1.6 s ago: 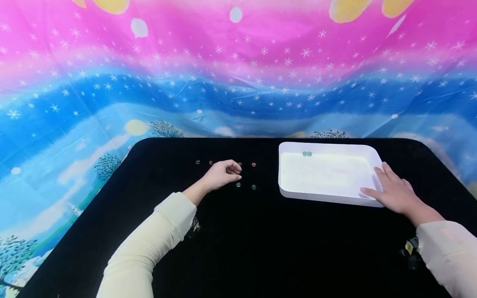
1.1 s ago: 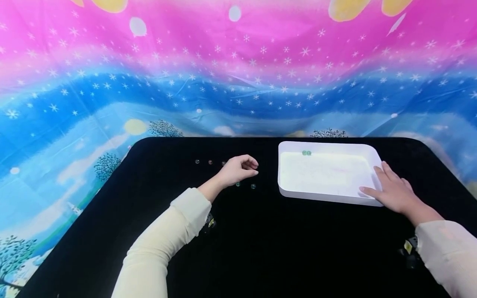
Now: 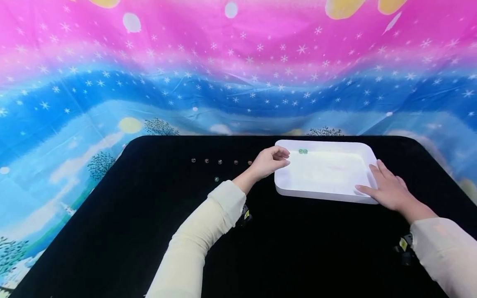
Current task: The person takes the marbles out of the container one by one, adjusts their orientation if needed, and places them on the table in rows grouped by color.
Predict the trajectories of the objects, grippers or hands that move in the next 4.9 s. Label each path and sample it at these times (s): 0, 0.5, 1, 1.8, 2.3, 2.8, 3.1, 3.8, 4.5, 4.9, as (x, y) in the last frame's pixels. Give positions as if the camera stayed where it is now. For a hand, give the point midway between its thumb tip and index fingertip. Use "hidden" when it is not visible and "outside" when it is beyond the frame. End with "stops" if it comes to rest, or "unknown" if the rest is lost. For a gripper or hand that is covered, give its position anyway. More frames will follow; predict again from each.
left hand: (292, 158) (301, 156) (304, 151) (304, 149) (303, 150) (304, 151) stops

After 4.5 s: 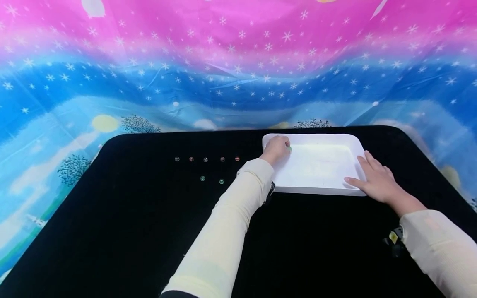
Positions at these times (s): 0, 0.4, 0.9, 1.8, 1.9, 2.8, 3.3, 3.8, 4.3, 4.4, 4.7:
green glass marble: (291, 148) (290, 149) (291, 148) (289, 146) (288, 147) (262, 157) (238, 164) (209, 169) (192, 175) (190, 175) (188, 177)
left hand: (293, 149) (293, 149) (294, 148) (292, 147) (291, 147) (266, 159) (242, 165) (212, 169) (193, 174) (191, 176) (190, 178)

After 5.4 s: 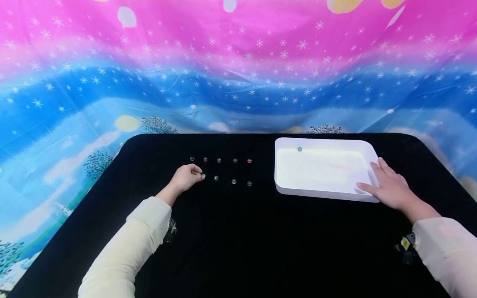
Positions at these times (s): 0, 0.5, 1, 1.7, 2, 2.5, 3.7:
left hand: (204, 175) (213, 164) (242, 159) (279, 152) (288, 152) (299, 150) (304, 147)

